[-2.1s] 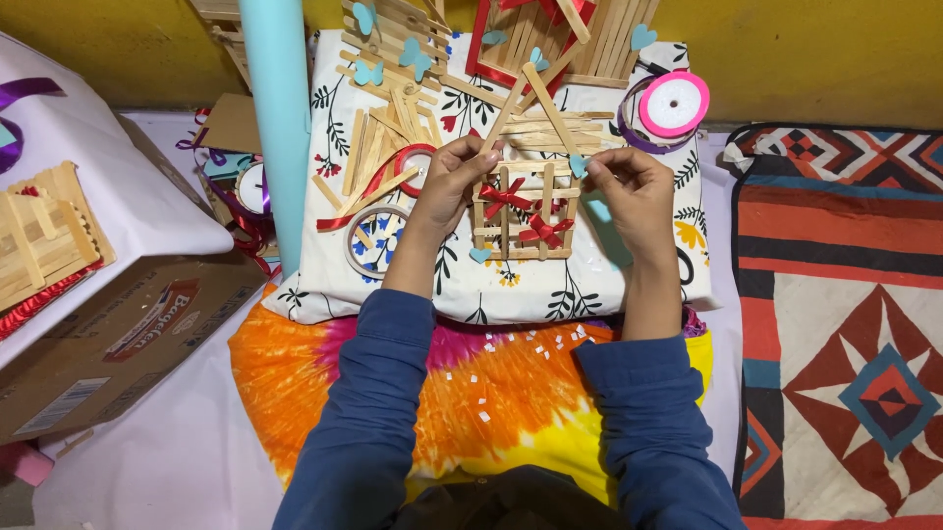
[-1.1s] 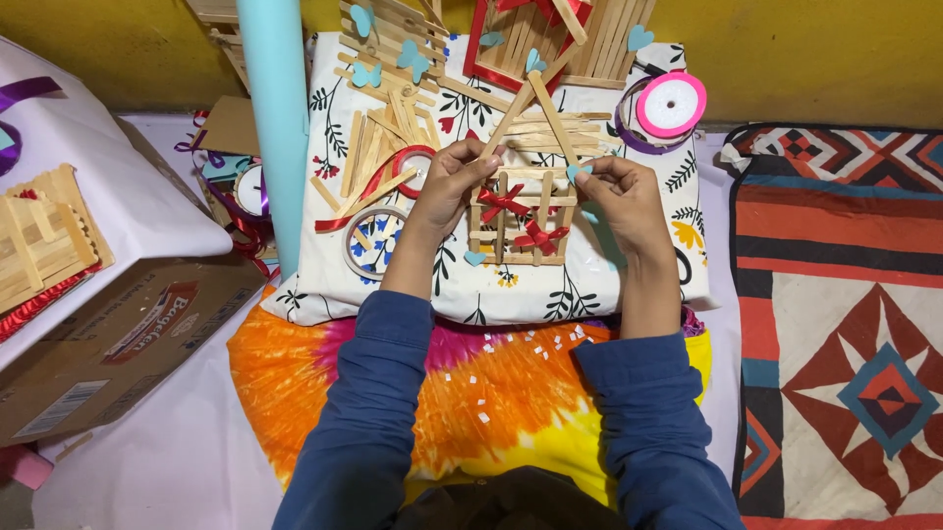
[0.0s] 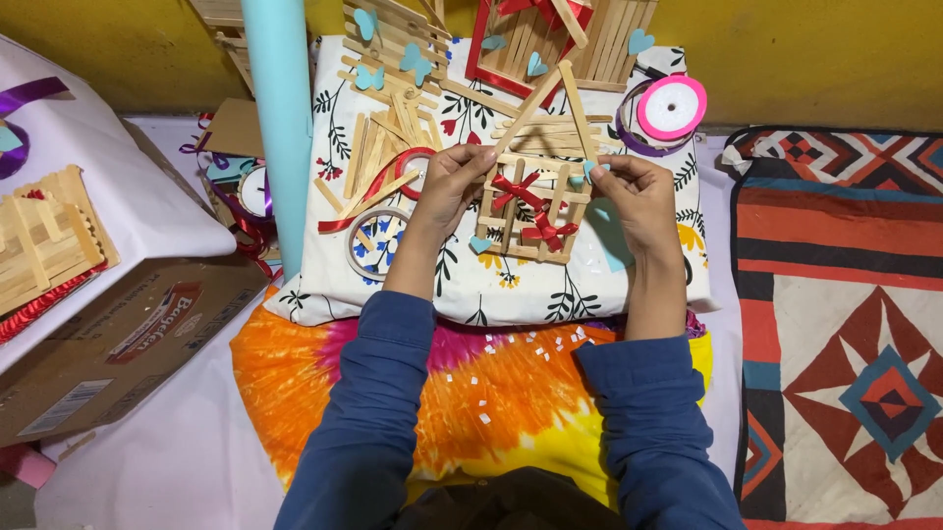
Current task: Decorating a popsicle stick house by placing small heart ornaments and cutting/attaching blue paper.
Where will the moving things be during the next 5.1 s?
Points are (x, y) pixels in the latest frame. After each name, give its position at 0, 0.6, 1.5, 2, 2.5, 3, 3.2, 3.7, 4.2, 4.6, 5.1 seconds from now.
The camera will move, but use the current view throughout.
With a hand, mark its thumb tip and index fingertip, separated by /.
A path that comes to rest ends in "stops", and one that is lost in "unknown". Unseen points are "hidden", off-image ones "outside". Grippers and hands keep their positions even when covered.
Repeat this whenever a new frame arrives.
popsicle stick lattice house with red bows: (535, 193) (536, 194) (527, 193) (528, 197) (526, 193) (531, 187) (531, 189) (530, 169) (519, 210) stops
left hand: (492, 152)/(494, 156) (496, 161)/(490, 167) (492, 152)/(480, 164) (492, 154)/(481, 163) (489, 150)/(483, 160) (495, 150)/(493, 151) (495, 152)/(494, 155) (484, 146)/(482, 149) (476, 166)/(470, 156) (483, 158)/(488, 149) (549, 283)/(539, 249)
right hand: (590, 171)/(594, 159) (593, 167)/(598, 156) (588, 172)/(595, 163) (583, 174)/(588, 164) (587, 171)/(589, 160) (587, 163)/(587, 159) (584, 166)/(584, 165) (554, 197)/(555, 186) (547, 236)/(547, 228) (553, 242)/(560, 235) (552, 243)/(551, 226)

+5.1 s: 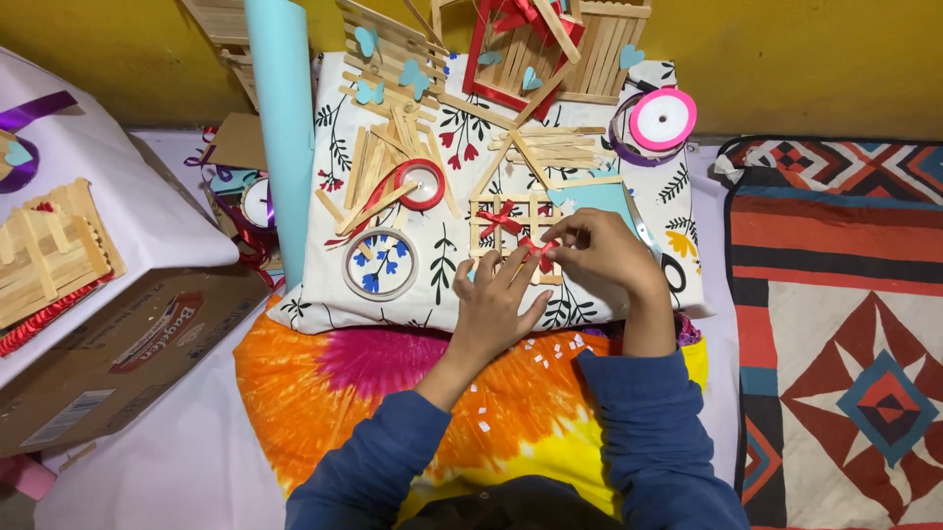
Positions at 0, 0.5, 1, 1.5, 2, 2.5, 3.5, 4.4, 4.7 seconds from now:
popsicle stick lattice house with red bows: (514, 221) (516, 223) (520, 241) stops
left hand: (548, 292)/(538, 258) (549, 295)/(541, 259) (488, 299)/(465, 273) (485, 304)/(472, 288) (484, 303)/(482, 294) (484, 310)/(487, 299) (410, 295)/(395, 277) (458, 246)/(462, 234) (447, 216)/(454, 205)
right hand: (550, 253)/(549, 236) (550, 251)/(547, 245) (564, 198)/(568, 192) (560, 205)/(558, 195) (560, 205)/(559, 201) (556, 203)/(559, 199) (665, 175)/(658, 176) (614, 224)/(651, 202) (617, 223)/(648, 214)

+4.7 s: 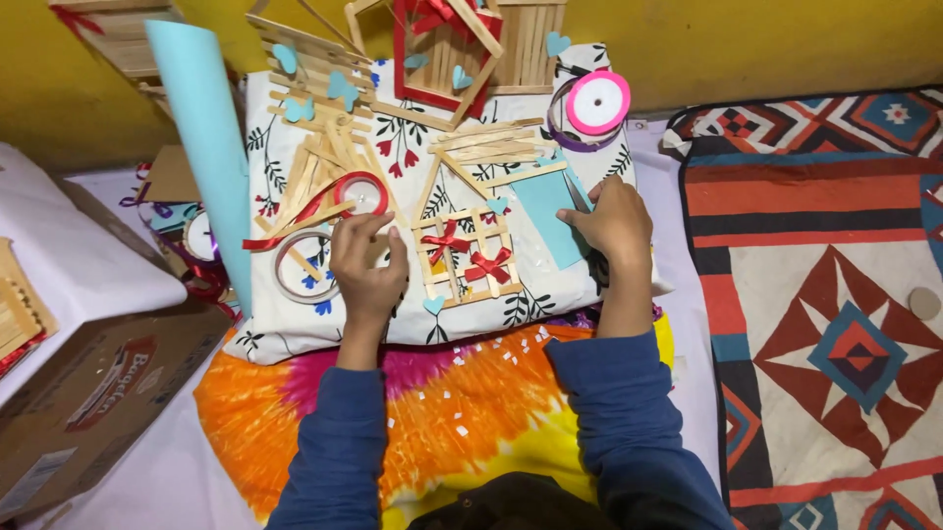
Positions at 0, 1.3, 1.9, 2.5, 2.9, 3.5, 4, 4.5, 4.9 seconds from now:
small light blue paper sheet: (551, 213) (469, 200) (425, 148) (454, 191) (469, 245) (458, 248) (441, 265) (450, 262) (447, 248)
left hand: (390, 229)/(395, 217) (444, 199)/(434, 186) (425, 211)/(420, 197) (423, 203)/(422, 200) (399, 185)/(419, 177) (438, 227)/(430, 215) (437, 223)/(437, 219) (437, 220)/(443, 218) (434, 210)/(427, 198)
right hand: (565, 214)/(595, 200) (533, 183)/(529, 164) (524, 211)/(532, 205) (484, 220)/(488, 223) (498, 220)/(475, 224) (483, 224)/(483, 186) (464, 221)/(463, 202) (465, 209)/(461, 205) (477, 232)/(485, 193)

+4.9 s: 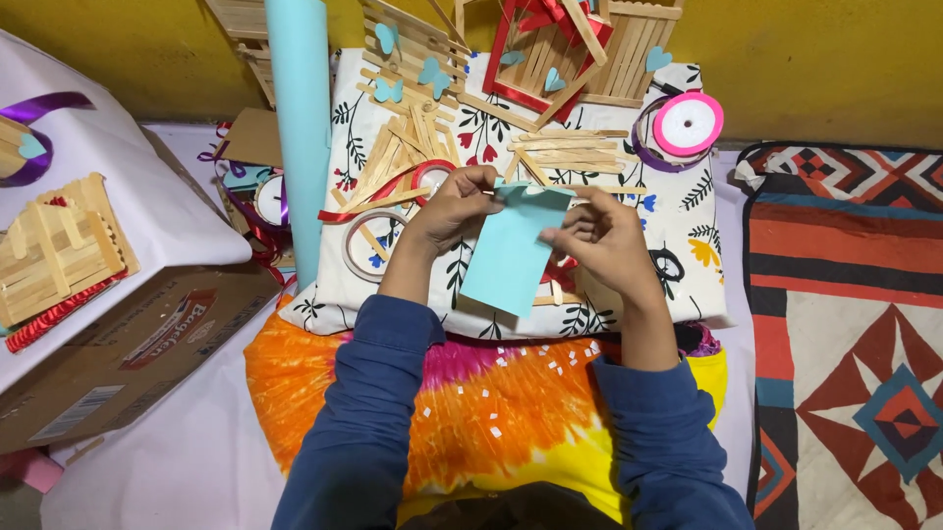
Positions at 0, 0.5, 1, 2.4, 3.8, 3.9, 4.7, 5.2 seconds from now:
small light blue paper sheet: (514, 247) (512, 228) (511, 237) (501, 245) (492, 269) (493, 271) (514, 191) (530, 182)
left hand: (505, 208)/(502, 195) (508, 218)/(522, 181) (520, 224)/(525, 187) (514, 201)/(511, 211) (524, 232)/(521, 224) (525, 232)/(522, 225) (490, 182)/(513, 176) (491, 184)/(509, 206)
right hand: (548, 236)/(562, 198) (563, 217)/(545, 213) (549, 220)/(549, 202) (542, 231)/(536, 227) (527, 246)/(528, 240) (529, 245)/(528, 239) (550, 206)/(545, 223) (574, 187)/(573, 204)

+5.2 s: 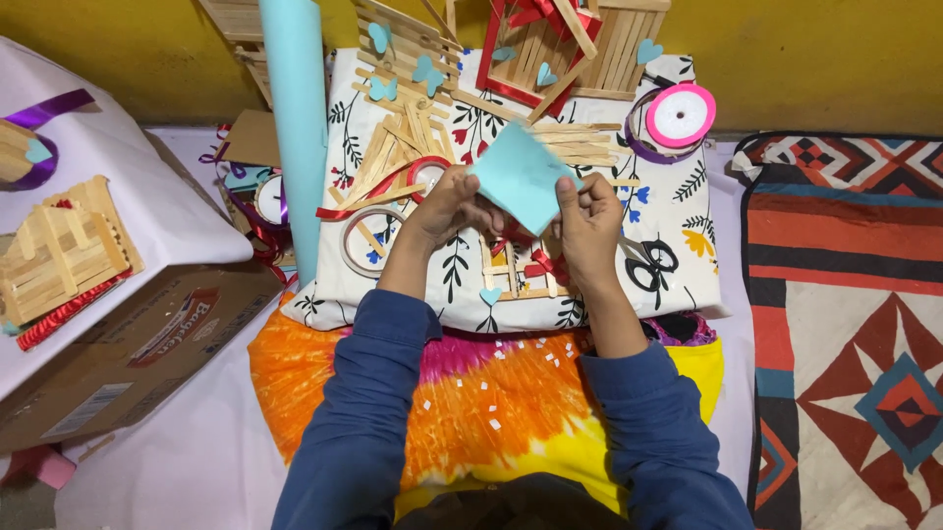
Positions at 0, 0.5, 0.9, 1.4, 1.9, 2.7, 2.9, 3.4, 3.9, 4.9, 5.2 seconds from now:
small light blue paper sheet: (522, 177) (520, 179) (519, 182) (510, 184) (500, 186) (477, 174) (482, 172) (479, 207) (494, 221) (483, 235) (481, 239)
black-handled scissors: (644, 259) (644, 259) (644, 259) (644, 259) (644, 259) (646, 243) (614, 234) (533, 299) (544, 293) (536, 293) (534, 293)
left hand: (482, 179)/(501, 200) (523, 211)/(509, 221) (537, 236)/(529, 237) (535, 208)/(508, 256) (488, 203)/(489, 220) (488, 201)/(487, 207) (493, 196)/(482, 199) (490, 251)/(485, 249) (515, 261)/(500, 253) (498, 232)/(492, 255) (498, 238)/(492, 264)
right hand: (566, 180)/(566, 198) (529, 203)/(539, 206) (541, 197)/(543, 201) (542, 201)/(553, 182) (536, 206)/(546, 178) (667, 266)/(672, 252) (622, 268)/(618, 238) (522, 340)/(524, 328) (535, 336)/(530, 320) (526, 338)/(536, 327) (523, 335)/(530, 327)

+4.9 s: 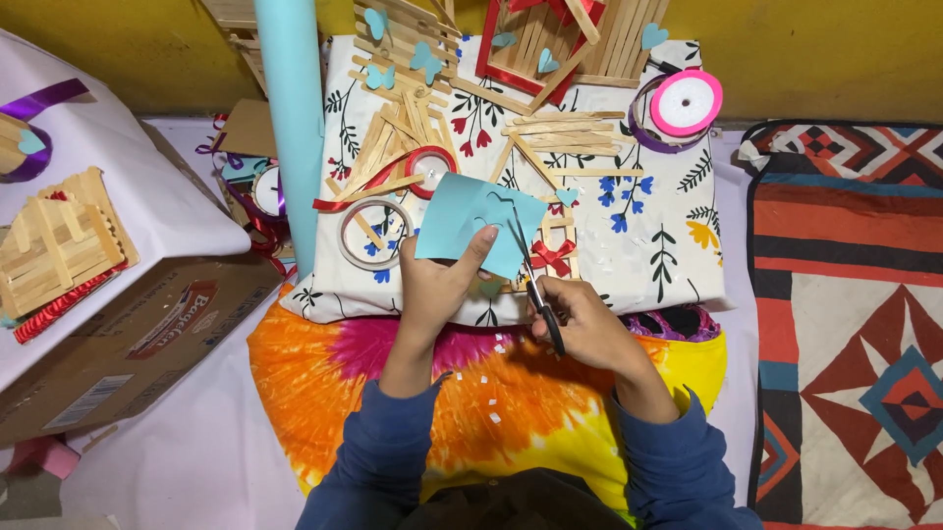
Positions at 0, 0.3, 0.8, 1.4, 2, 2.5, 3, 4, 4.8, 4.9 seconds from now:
small light blue paper sheet: (479, 224) (477, 228) (480, 235) (470, 247) (481, 260) (490, 269) (494, 292) (488, 313) (513, 306) (507, 307)
black-handled scissors: (533, 284) (532, 284) (531, 282) (521, 284) (529, 296) (539, 306) (536, 318) (519, 324) (493, 256) (488, 257)
left hand: (494, 221)/(488, 245) (494, 228)/(488, 254) (495, 232)/(493, 255) (461, 226)/(450, 197) (488, 232)/(479, 238) (476, 253)/(473, 274) (477, 252)/(481, 255) (477, 253)/(473, 259) (476, 261)/(475, 267) (468, 255)/(468, 256)
right hand: (523, 329)/(534, 318) (519, 327)/(528, 318) (522, 321)/(523, 316) (509, 324)/(525, 324) (503, 318)/(515, 324) (508, 313)/(520, 325) (506, 323)/(519, 327) (475, 324)/(498, 336) (484, 316)/(512, 333) (486, 316)/(514, 333)

